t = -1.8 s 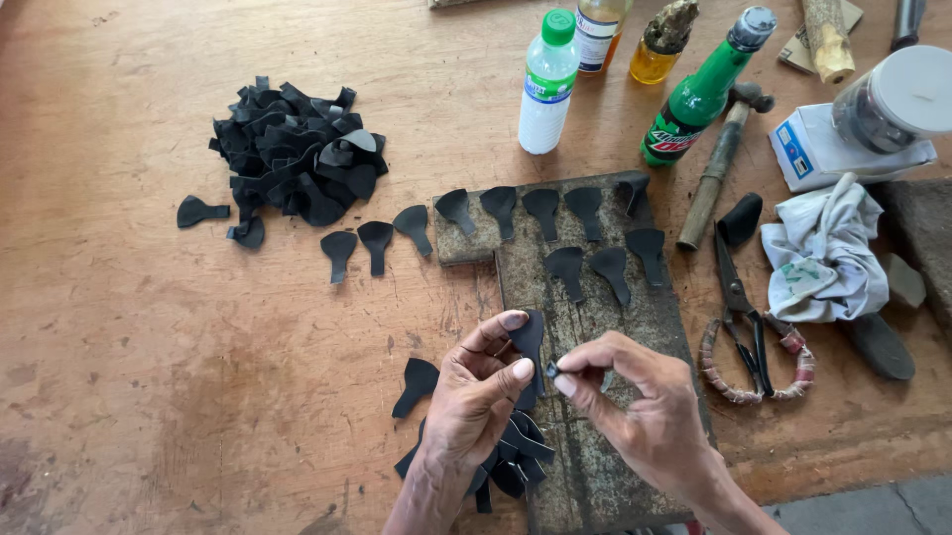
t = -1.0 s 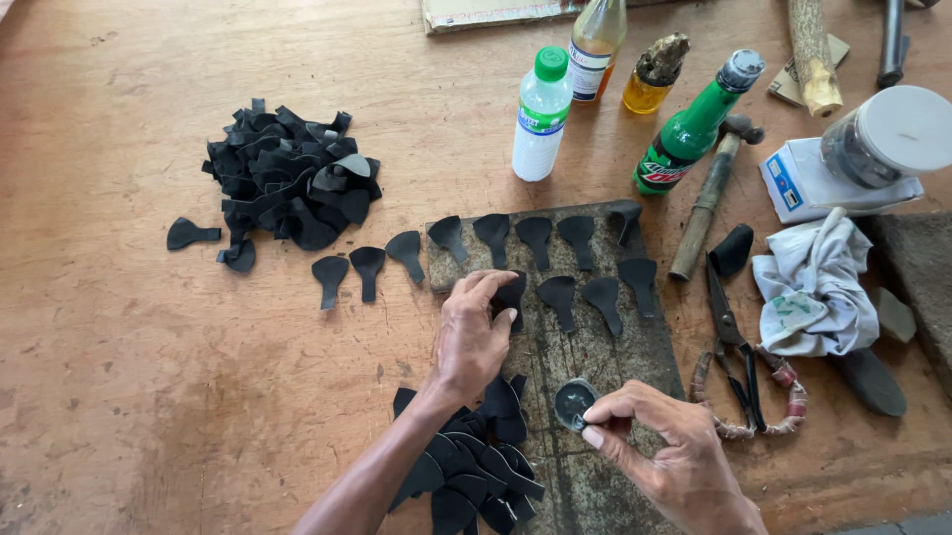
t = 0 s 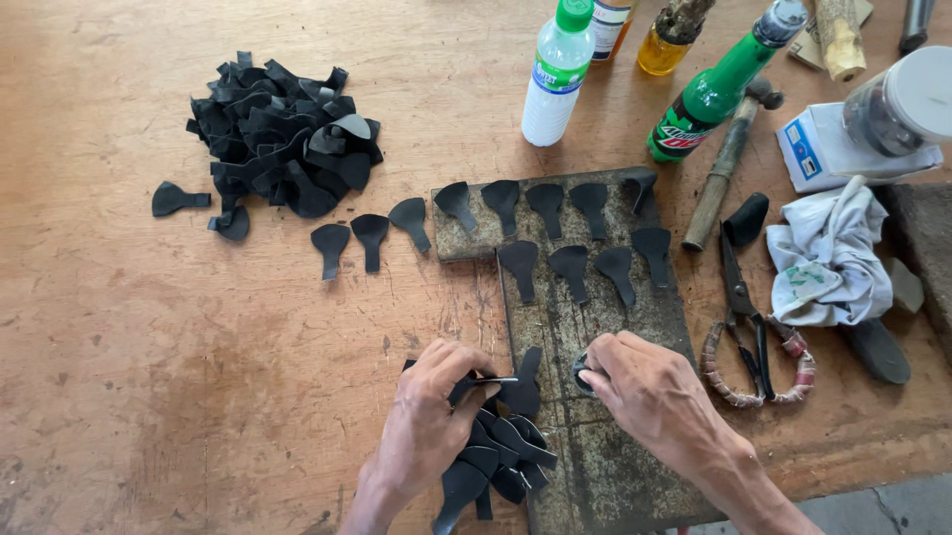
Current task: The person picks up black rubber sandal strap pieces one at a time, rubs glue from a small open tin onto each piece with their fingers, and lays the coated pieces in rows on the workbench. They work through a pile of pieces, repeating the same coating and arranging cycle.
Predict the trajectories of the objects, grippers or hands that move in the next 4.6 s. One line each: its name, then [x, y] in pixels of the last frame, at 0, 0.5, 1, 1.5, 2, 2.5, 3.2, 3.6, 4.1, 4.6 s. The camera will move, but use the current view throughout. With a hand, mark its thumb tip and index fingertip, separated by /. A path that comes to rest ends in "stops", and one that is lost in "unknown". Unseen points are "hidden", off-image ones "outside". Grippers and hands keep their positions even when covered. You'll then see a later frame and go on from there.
black rubber strap piece: [473, 385] [550, 387] [563, 368] [525, 356] [551, 358] [556, 358] [555, 359] [546, 357] [540, 352] [530, 343]
small dark glue applicator: [582, 374] [597, 382] [602, 372] [599, 360] [587, 333] [576, 333] [575, 338] [560, 365] [558, 376] [552, 382]
left hand: [491, 392]/[488, 376] [538, 381]/[538, 383] [545, 363]/[543, 355] [517, 366]/[497, 348] [535, 366]/[539, 341] [539, 371]/[543, 342] [539, 371]/[543, 342] [531, 371]/[534, 338] [529, 365]/[527, 333] [521, 354]/[504, 314]
right hand: [587, 377]/[603, 365] [604, 391]/[615, 377] [607, 386]/[619, 375] [607, 377]/[604, 349] [597, 350]/[598, 330] [586, 342]/[596, 326] [592, 354]/[603, 336] [573, 381]/[583, 362] [568, 393]/[576, 376] [563, 395]/[572, 377]

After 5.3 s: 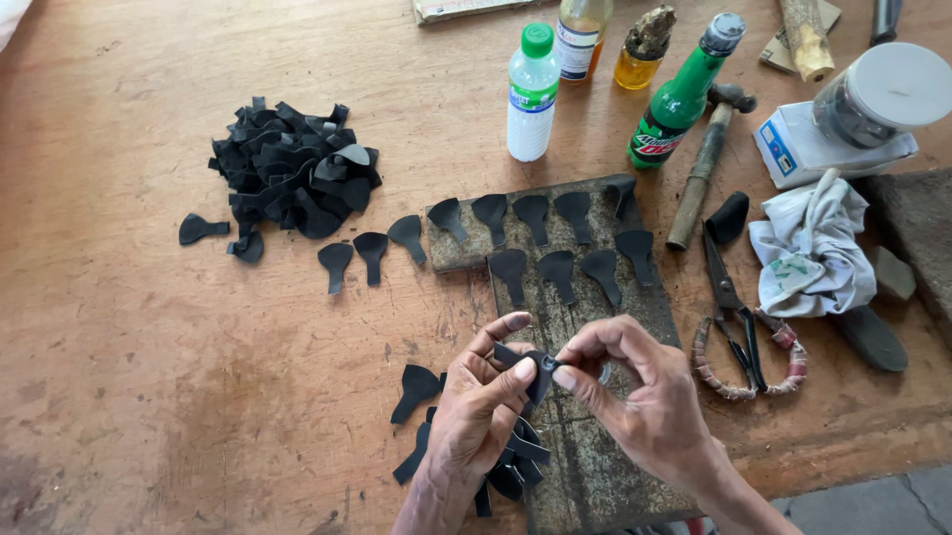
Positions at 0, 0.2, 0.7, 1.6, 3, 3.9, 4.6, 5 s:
small dark glue applicator: [549, 363] [534, 399] [537, 390] [541, 372] [544, 370] [553, 350] [543, 387] [548, 397]
left hand: [527, 363]/[520, 319] [517, 355]/[512, 316] [512, 349]/[513, 316] [514, 350]/[513, 319] [521, 355]/[525, 327] [520, 353]/[524, 326] [516, 354]/[515, 321] [512, 355]/[509, 323]
right hand: [566, 379]/[575, 360] [549, 404]/[555, 390] [549, 398]/[557, 383] [553, 383]/[563, 364] [552, 382]/[562, 360] [563, 364]/[576, 343] [559, 397]/[570, 373] [566, 409]/[575, 386]

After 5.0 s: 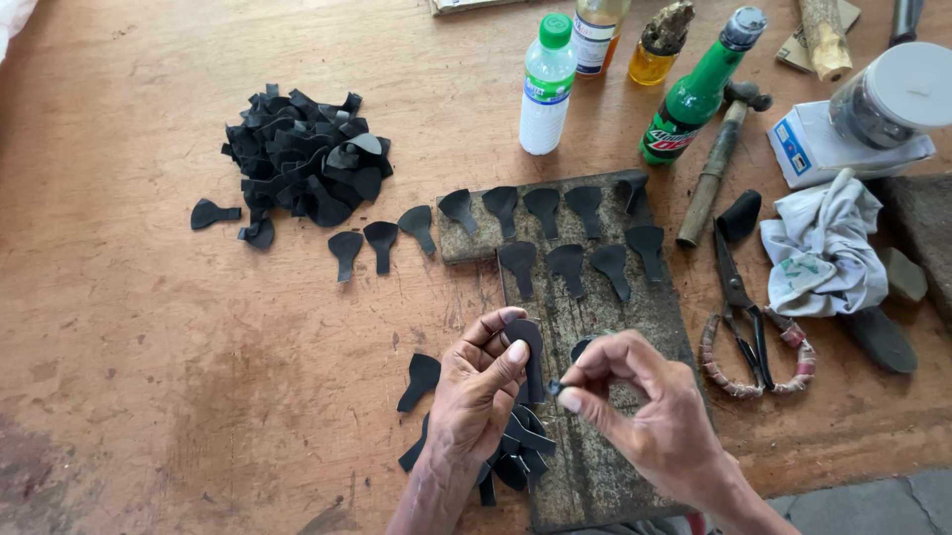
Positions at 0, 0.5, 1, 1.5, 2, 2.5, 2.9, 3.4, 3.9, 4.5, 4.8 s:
black rubber strap piece: [527, 351] [475, 309] [483, 261] [473, 269] stops
black rubber strap piece: hidden [526, 378] [526, 378] [526, 378] [531, 354] [523, 353] [547, 360] [561, 394] [557, 401] [549, 359] [554, 366]
small dark glue applicator: [555, 389] [579, 403] [583, 391] [594, 373] [596, 369] [595, 360] [605, 354] [611, 352] [585, 345] [598, 325] [580, 327]
left hand: [518, 347]/[516, 316] [475, 309]/[465, 277] [492, 266]/[485, 249] [505, 353]/[528, 323] [533, 363]/[529, 334] [515, 358]/[517, 354] [545, 375]/[552, 355] [548, 410]/[552, 394] [546, 417]/[547, 400] [535, 368]/[544, 342] [541, 370]/[552, 341]
right hand: [572, 401]/[582, 379] [594, 415]/[595, 394] [595, 405]/[601, 384] [603, 388]/[605, 362] [603, 382]/[608, 362] [604, 370]/[615, 359] [616, 364]/[622, 345] [622, 365]/[624, 341] [588, 349]/[587, 327] [607, 338]/[614, 308] [592, 341]/[601, 306]

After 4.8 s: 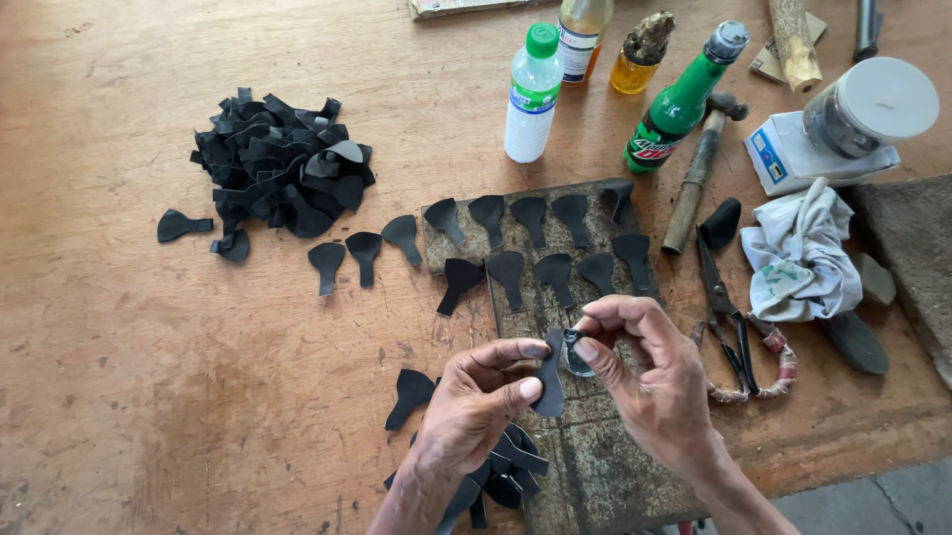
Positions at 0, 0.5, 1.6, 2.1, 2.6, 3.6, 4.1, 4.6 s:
black rubber strap piece: [547, 379] [545, 379] [540, 366] [529, 353] [532, 365] [522, 361] [520, 352] [530, 365]
small dark glue applicator: [571, 337] [561, 362] [555, 394] [546, 395] [560, 355] [547, 360] [540, 368] [552, 349]
left hand: [533, 383]/[543, 352] [529, 380]/[536, 349] [523, 370]/[527, 337] [517, 359]/[514, 323] [530, 370]/[519, 309] [521, 362]/[519, 337] [510, 351]/[505, 334] [525, 365]/[519, 333]
right hand: [583, 351]/[591, 315] [569, 375]/[576, 351] [566, 405]/[575, 384] [559, 407]/[567, 388] [572, 368]/[580, 340] [561, 375]/[571, 348] [552, 381]/[567, 351] [564, 361]/[582, 332]

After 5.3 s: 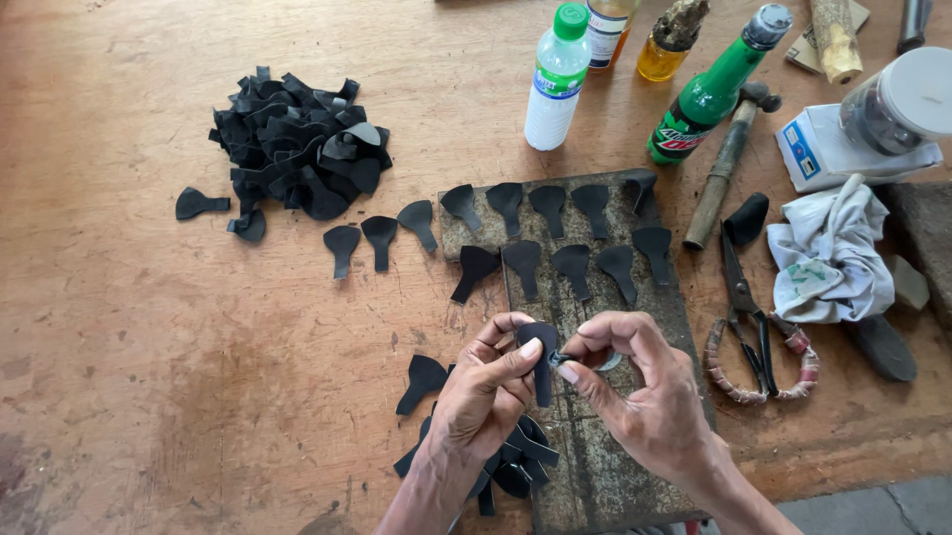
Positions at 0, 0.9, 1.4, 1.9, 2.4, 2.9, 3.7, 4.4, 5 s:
black rubber strap piece: [538, 352] [539, 348] [535, 345] [531, 341] [454, 322] [440, 281] [432, 283] stops
black rubber strap piece: [422, 380] [422, 380] [422, 380] [422, 380] [422, 380] [422, 380] [425, 357] [530, 357] [570, 367]
small dark glue applicator: [556, 358] [557, 355] [562, 373] [549, 380] [562, 399] [562, 391] [608, 354] [589, 342] [590, 327]
left hand: [529, 343]/[525, 324] [533, 342]/[530, 320] [529, 340]/[521, 313] [524, 339]/[517, 313] [456, 328]/[448, 299] [444, 289]/[440, 254] [448, 368]/[449, 354] [520, 367]/[519, 340] [551, 371]/[553, 341]
right hand: [567, 373]/[585, 340] [572, 365]/[594, 338] [577, 387]/[596, 361] [567, 390]/[582, 371] [575, 406]/[588, 383] [577, 397]/[588, 376] [620, 365]/[621, 333] [591, 347]/[596, 330] [600, 342]/[619, 314]

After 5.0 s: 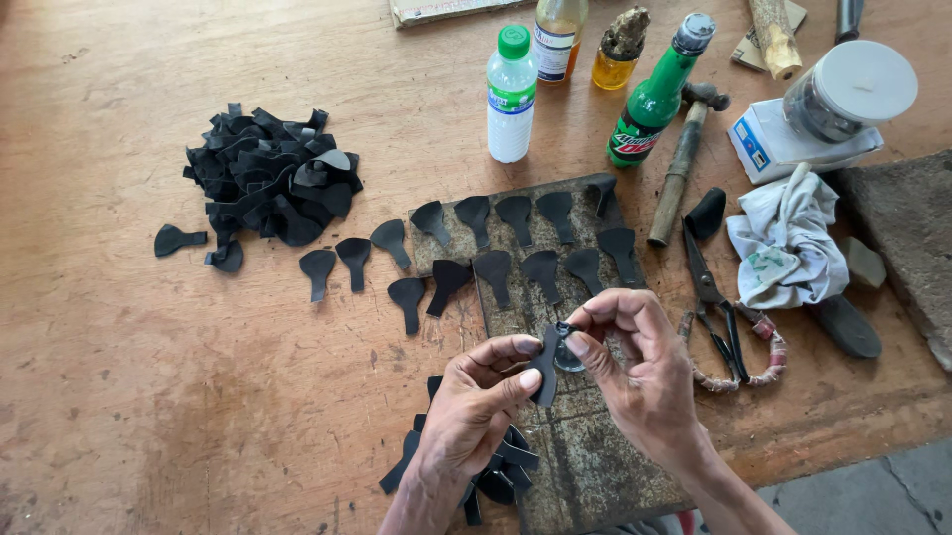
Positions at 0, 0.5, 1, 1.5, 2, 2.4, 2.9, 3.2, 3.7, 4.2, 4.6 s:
black rubber strap piece: [543, 370] [538, 369] [537, 367] [532, 361] [523, 354] [517, 347] [511, 365] [513, 368] [507, 353] stops
small dark glue applicator: [564, 330] [559, 336] [556, 335] [547, 371] [538, 387] [534, 380] [538, 383] [532, 354] [526, 371] [520, 392] [539, 354]
left hand: [531, 376]/[532, 347] [527, 374]/[528, 347] [527, 372]/[530, 345] [523, 369]/[524, 342] [516, 362]/[510, 333] [510, 355]/[502, 329] [513, 357]/[505, 316] [512, 361]/[506, 321] [503, 345]/[490, 318] [501, 343]/[487, 320] [512, 348]/[499, 318]
right hand: [574, 343]/[590, 314] [568, 349]/[580, 318] [571, 350]/[586, 322] [559, 381]/[572, 359] [553, 393]/[567, 372] [549, 390]/[563, 371] [551, 386]/[566, 358] [549, 367]/[563, 343] [539, 380]/[557, 359] [530, 403]/[543, 383] [553, 363]/[571, 342]

